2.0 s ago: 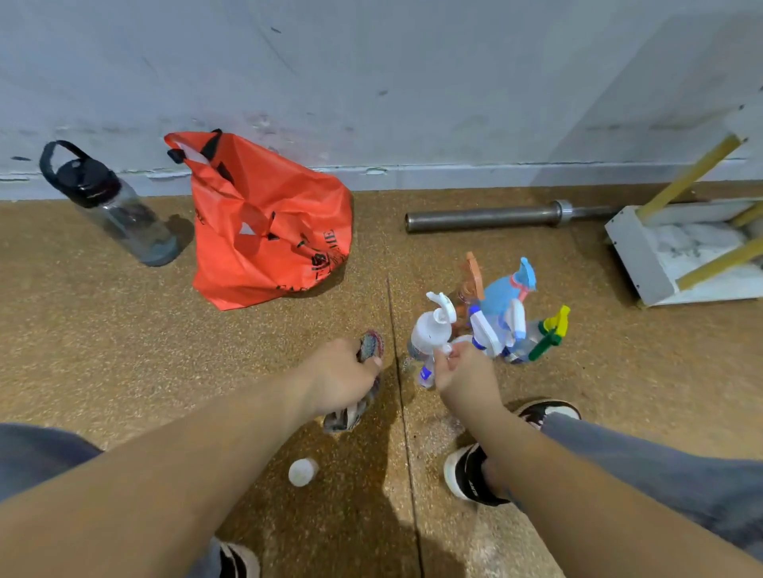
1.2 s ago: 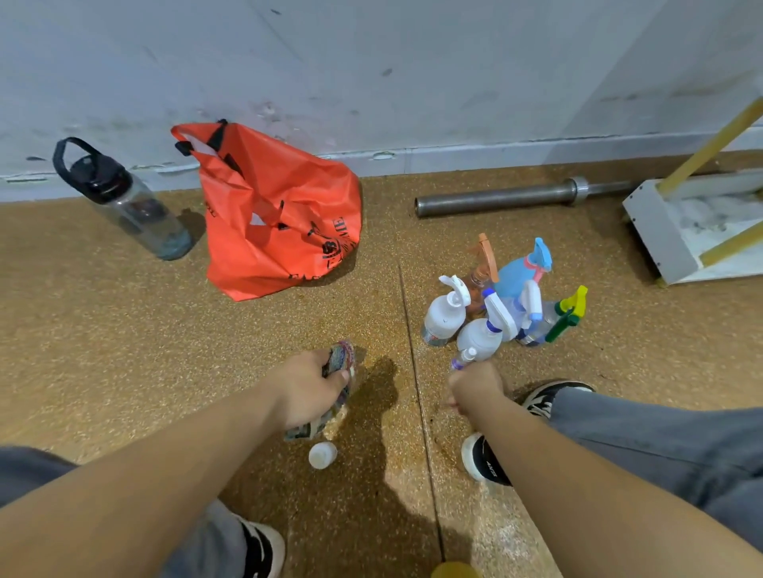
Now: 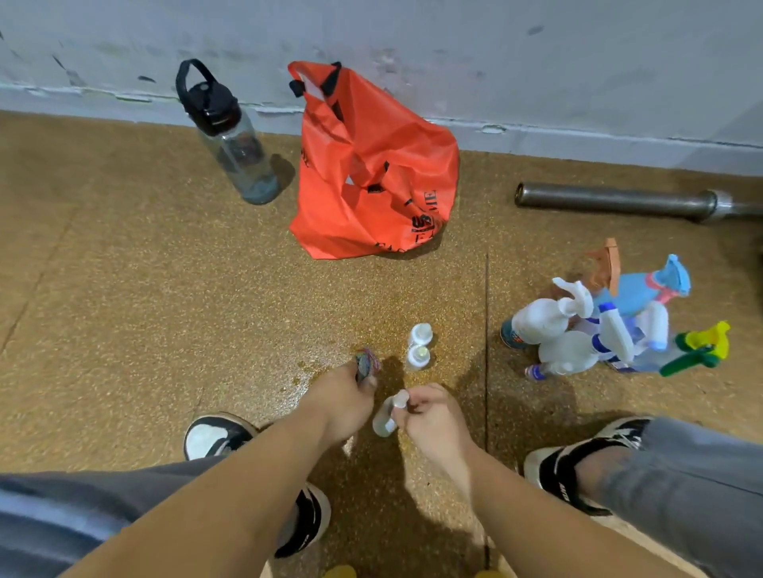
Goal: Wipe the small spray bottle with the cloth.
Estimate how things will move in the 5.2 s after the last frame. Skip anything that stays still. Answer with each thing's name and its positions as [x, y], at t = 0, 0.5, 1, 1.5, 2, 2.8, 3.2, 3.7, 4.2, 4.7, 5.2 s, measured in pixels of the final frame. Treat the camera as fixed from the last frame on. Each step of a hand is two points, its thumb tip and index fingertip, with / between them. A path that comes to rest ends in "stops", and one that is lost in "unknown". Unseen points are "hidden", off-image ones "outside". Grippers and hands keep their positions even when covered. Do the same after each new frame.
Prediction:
grey striped cloth: [365, 369] [435, 258] [503, 186] [558, 90] [552, 76] [533, 107] [543, 133] [536, 252] [474, 257] [552, 122] [550, 160]
small white spray bottle: [389, 415] [504, 348] [725, 197] [689, 186] [717, 163] outside outside [653, 99] [639, 83] [720, 61] outside
left hand: [371, 374]/[368, 385] [443, 240]/[464, 263] [504, 120]/[557, 144] [579, 106]/[579, 44] [558, 115]/[592, 110] [572, 143]/[596, 115] [562, 146]/[627, 85] [512, 173]/[569, 195] [437, 184]/[462, 206] [584, 147]/[572, 184] [582, 173]/[565, 107]
right hand: [396, 415]/[396, 418] [459, 272]/[477, 287] [557, 150]/[539, 193] [545, 176]/[549, 210] [542, 162]/[529, 188] [553, 133]/[542, 122] [544, 144]/[536, 120] [587, 94]/[557, 105] [578, 104]/[562, 127] [557, 116]/[563, 163] [566, 109]/[564, 155]

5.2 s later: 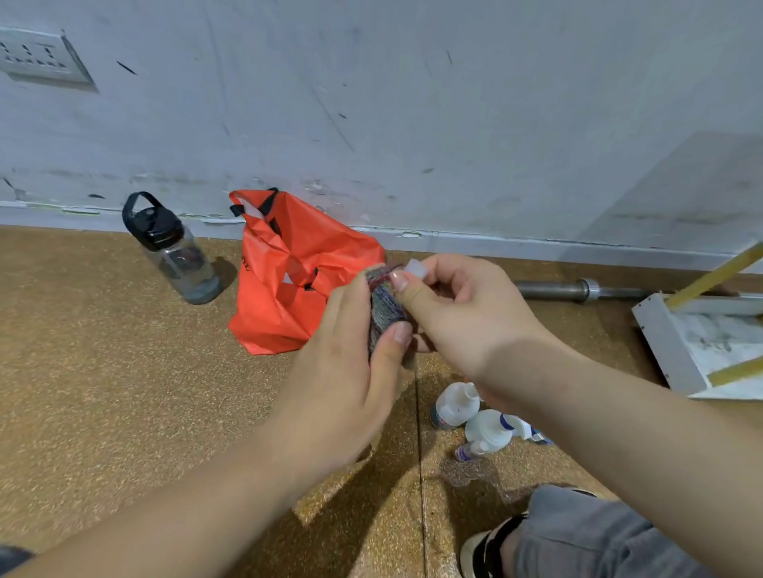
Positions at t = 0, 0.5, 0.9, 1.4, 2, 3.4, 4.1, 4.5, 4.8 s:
grey striped cloth: [385, 310] [396, 316] [364, 342] [351, 380] [355, 297] [366, 350] [399, 325] [387, 376] [364, 373]
small white spray bottle: [411, 277] [423, 279] [400, 293] [380, 292] [398, 304] [392, 299] [430, 288] [407, 297] [393, 289]
left hand: [402, 321]/[394, 274] [405, 337]/[392, 277] [349, 280]/[369, 301] [311, 287]/[348, 318] [335, 265]/[348, 301] [348, 301]/[371, 305] [407, 342]/[402, 283] [369, 297]/[392, 314] [326, 317]/[353, 333]
right hand: [393, 276]/[399, 303] [403, 275]/[405, 298] [439, 248]/[430, 269] [416, 274]/[406, 270] [402, 285]/[408, 291] [418, 269]/[418, 283] [399, 280]/[420, 323] [428, 242]/[425, 288] [396, 305]/[389, 298]

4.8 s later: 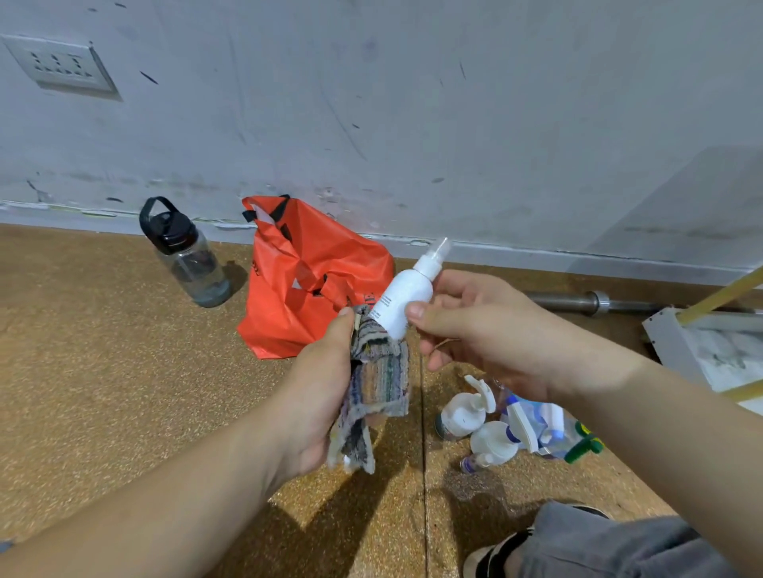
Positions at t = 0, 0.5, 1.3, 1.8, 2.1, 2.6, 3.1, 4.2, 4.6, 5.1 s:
grey striped cloth: [372, 381] [360, 321] [382, 340] [412, 420] [403, 423] [379, 394] [374, 397] [386, 397] [358, 406] [311, 445]
small white spray bottle: [403, 299] [402, 343] [409, 347] [379, 378] [378, 370] [399, 343] [447, 329] [453, 385] [450, 389] [445, 394]
left hand: [336, 325]/[362, 341] [331, 276]/[373, 295] [379, 296]/[405, 321] [378, 311]/[419, 341] [378, 306]/[412, 330] [374, 311]/[401, 325] [375, 349]/[377, 355] [396, 367]/[383, 364] [365, 377]/[358, 384] [326, 419]/[319, 421]
right hand: [406, 316]/[398, 308] [385, 339]/[412, 335] [392, 350]/[427, 332] [412, 302]/[424, 315] [408, 332]/[399, 325] [417, 303]/[422, 321] [461, 307]/[470, 311] [466, 363]/[459, 368] [439, 378]/[438, 366] [355, 462]/[372, 463]

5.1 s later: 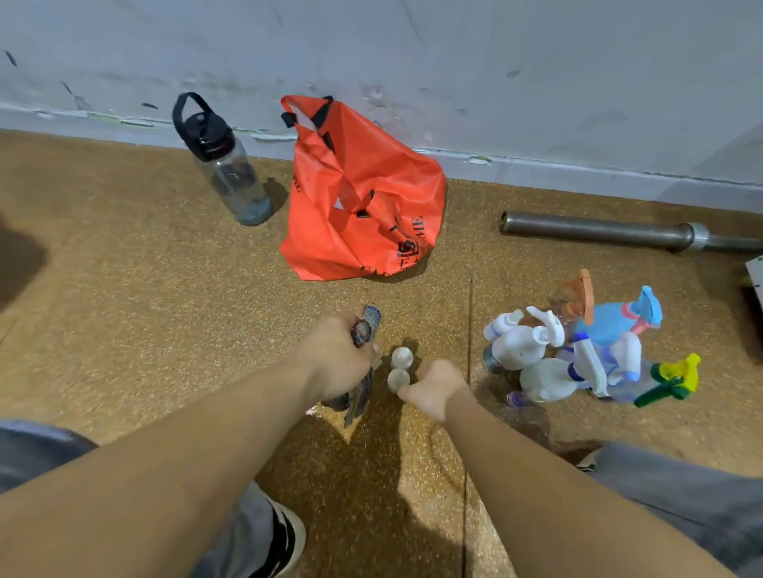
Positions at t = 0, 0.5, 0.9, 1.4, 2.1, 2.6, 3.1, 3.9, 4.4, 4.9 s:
grey striped cloth: [360, 364] [359, 358] [332, 347] [361, 280] [420, 167] [416, 258] [464, 189] [467, 218] [434, 266] [446, 243]
small white spray bottle: [398, 381] [398, 374] [380, 351] [413, 330] [529, 252] [497, 254] [529, 269] [467, 314] [471, 233] [507, 170]
left hand: [376, 339]/[368, 340] [379, 339]/[367, 343] [341, 322]/[333, 320] [354, 238]/[360, 256] [403, 150]/[438, 159] [426, 174]/[430, 231] [458, 212]/[470, 181] [497, 215]/[484, 147] [434, 213]/[487, 235] [441, 211]/[475, 202]
right hand: [402, 385]/[419, 388] [407, 379]/[401, 378] [398, 337]/[404, 343] [434, 248]/[437, 267] [483, 236]/[476, 252] [467, 273]/[469, 286] [475, 233]/[453, 248] [481, 253]/[447, 222] [491, 187]/[468, 172] [511, 163]/[512, 154]

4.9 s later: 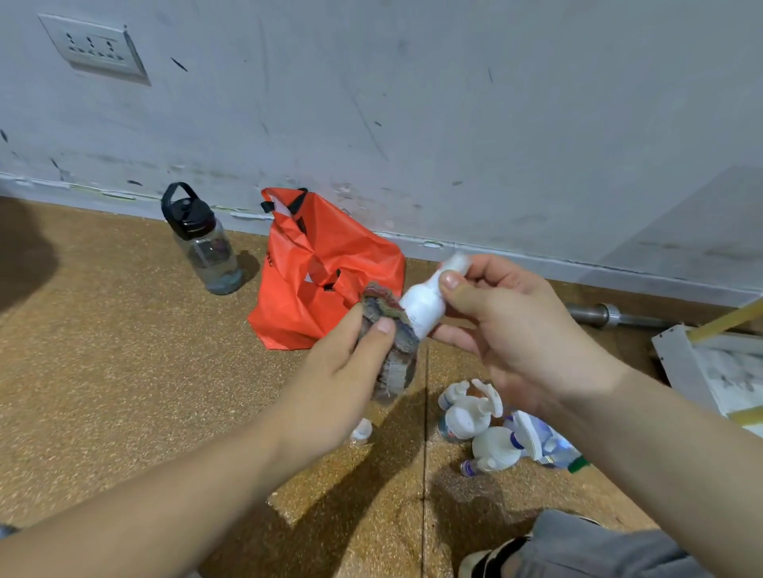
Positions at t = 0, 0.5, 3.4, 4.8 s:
grey striped cloth: [391, 340] [361, 359] [353, 382] [355, 412]
small white spray bottle: [423, 305] [394, 306] [397, 317] [391, 337]
left hand: [387, 315]/[413, 309] [362, 307]/[390, 323] [363, 318]/[377, 347] [348, 328]/[363, 357]
right hand: [438, 283]/[437, 278] [432, 280]/[420, 270] [439, 275]/[418, 271] [426, 294]/[417, 299]

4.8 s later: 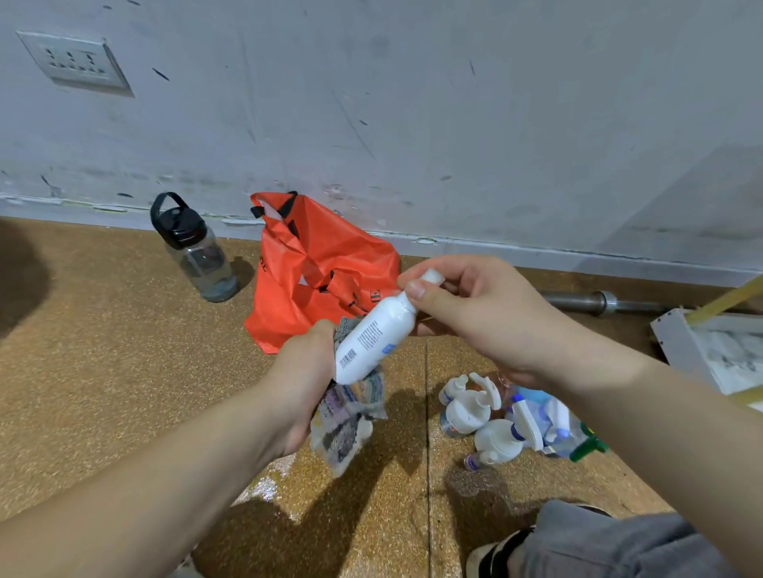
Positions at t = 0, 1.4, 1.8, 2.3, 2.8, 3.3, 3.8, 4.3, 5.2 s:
grey striped cloth: [348, 411] [376, 376] [372, 373] [393, 308] [399, 327] [372, 356] [410, 332] [383, 333] [351, 317]
small white spray bottle: [378, 335] [385, 320] [389, 316] [421, 276] [413, 287] [401, 300] [428, 277] [417, 286] [400, 304]
left hand: [337, 328]/[353, 356] [357, 318]/[392, 329] [338, 310]/[370, 328] [392, 318]/[397, 298] [385, 335]/[384, 286] [342, 310]/[382, 325] [410, 347]/[401, 278] [379, 315]/[389, 303] [324, 273]/[338, 322]
right hand: [411, 289]/[402, 296] [412, 269]/[410, 284] [410, 283]/[408, 287] [406, 277]/[413, 297] [414, 267]/[424, 283] [418, 263]/[431, 283] [404, 272]/[431, 293] [434, 240]/[435, 277] [398, 295]/[406, 291]

